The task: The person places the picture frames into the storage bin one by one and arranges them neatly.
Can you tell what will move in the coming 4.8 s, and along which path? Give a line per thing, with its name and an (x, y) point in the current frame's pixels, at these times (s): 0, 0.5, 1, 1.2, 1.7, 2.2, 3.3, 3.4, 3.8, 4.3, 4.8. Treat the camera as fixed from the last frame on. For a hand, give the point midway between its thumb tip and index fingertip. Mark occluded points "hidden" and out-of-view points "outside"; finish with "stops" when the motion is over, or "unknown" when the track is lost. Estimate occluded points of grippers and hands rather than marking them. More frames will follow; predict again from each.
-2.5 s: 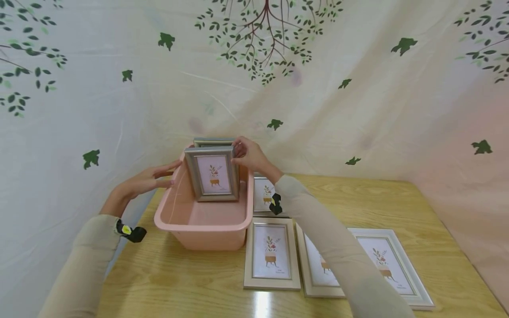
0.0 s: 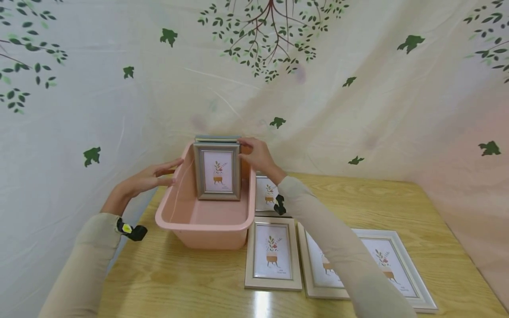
right hand: (239, 147) (241, 147) (259, 145) (271, 150) (288, 169) (289, 182) (287, 184) (287, 184) (289, 178) (288, 178) (290, 174)

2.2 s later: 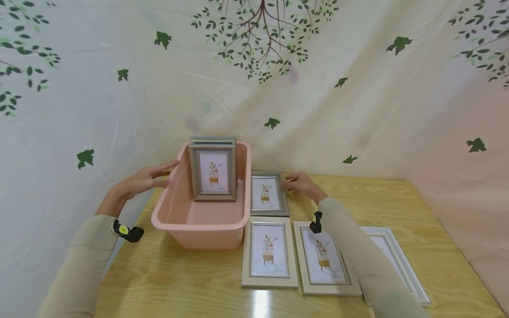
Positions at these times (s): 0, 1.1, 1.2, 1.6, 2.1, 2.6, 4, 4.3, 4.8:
silver-gray picture frame: (266, 193) (267, 192) (267, 192) (267, 191) (266, 190) (268, 188) (280, 179) (286, 171) (289, 152)
right hand: (284, 182) (283, 184) (283, 184) (284, 178) (283, 178) (285, 174) (299, 162) (307, 156) (315, 138)

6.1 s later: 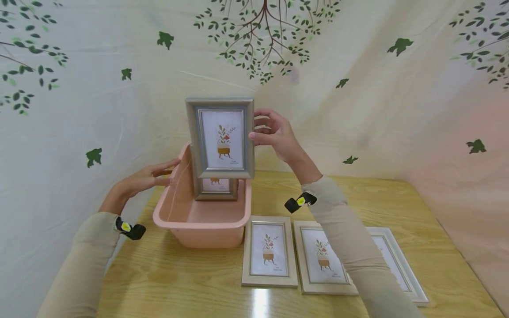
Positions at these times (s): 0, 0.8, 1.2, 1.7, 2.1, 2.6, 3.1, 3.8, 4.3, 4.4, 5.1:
silver-gray picture frame: (223, 139) (211, 159) (211, 168) (209, 173) (211, 179) stops
right hand: (252, 126) (232, 145) (229, 155) (225, 160) (228, 167) (226, 158) (232, 160) (233, 157) stops

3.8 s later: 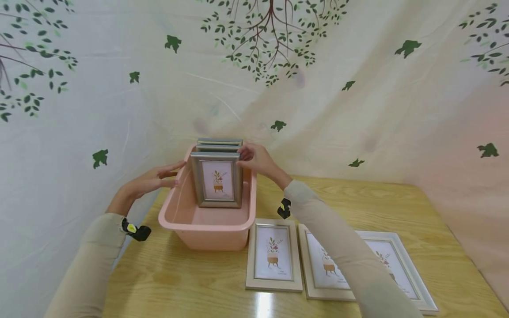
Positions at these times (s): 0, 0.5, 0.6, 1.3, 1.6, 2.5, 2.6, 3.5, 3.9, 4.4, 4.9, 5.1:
cream picture frame: (273, 254) (273, 254) (273, 254) (273, 254) (273, 254) (273, 254) (273, 254) (273, 254) (273, 254) (274, 253) (277, 245) (278, 241)
right hand: (238, 159) (238, 156) (238, 156) (239, 156) (240, 156) (269, 187) (273, 194) (284, 222) (282, 224) (281, 224) (283, 215) (285, 211)

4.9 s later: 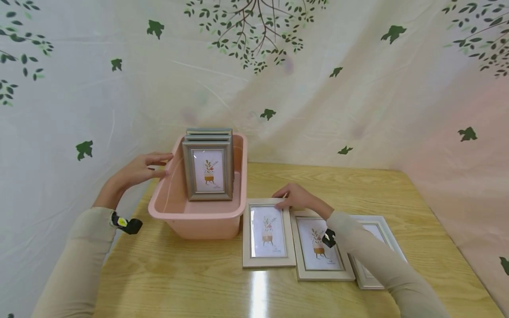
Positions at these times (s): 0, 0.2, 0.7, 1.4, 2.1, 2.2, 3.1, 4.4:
cream picture frame: (268, 232) (269, 229) (269, 227) (270, 212) (280, 201) (282, 197) (285, 166) (216, 151)
right hand: (274, 203) (276, 200) (279, 196) (284, 181) (292, 166) (295, 164) (303, 127) (244, 119)

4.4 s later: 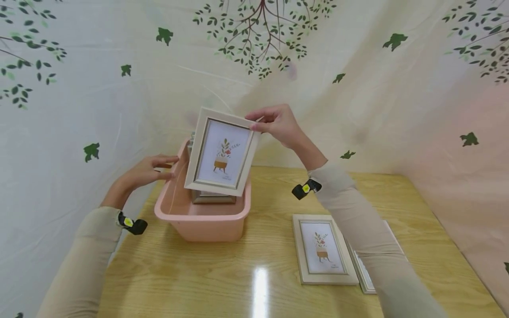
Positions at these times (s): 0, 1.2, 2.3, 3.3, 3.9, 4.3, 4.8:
cream picture frame: (223, 153) (219, 178) (217, 186) (210, 183) stops
right hand: (249, 122) (231, 151) (228, 164) (222, 159) stops

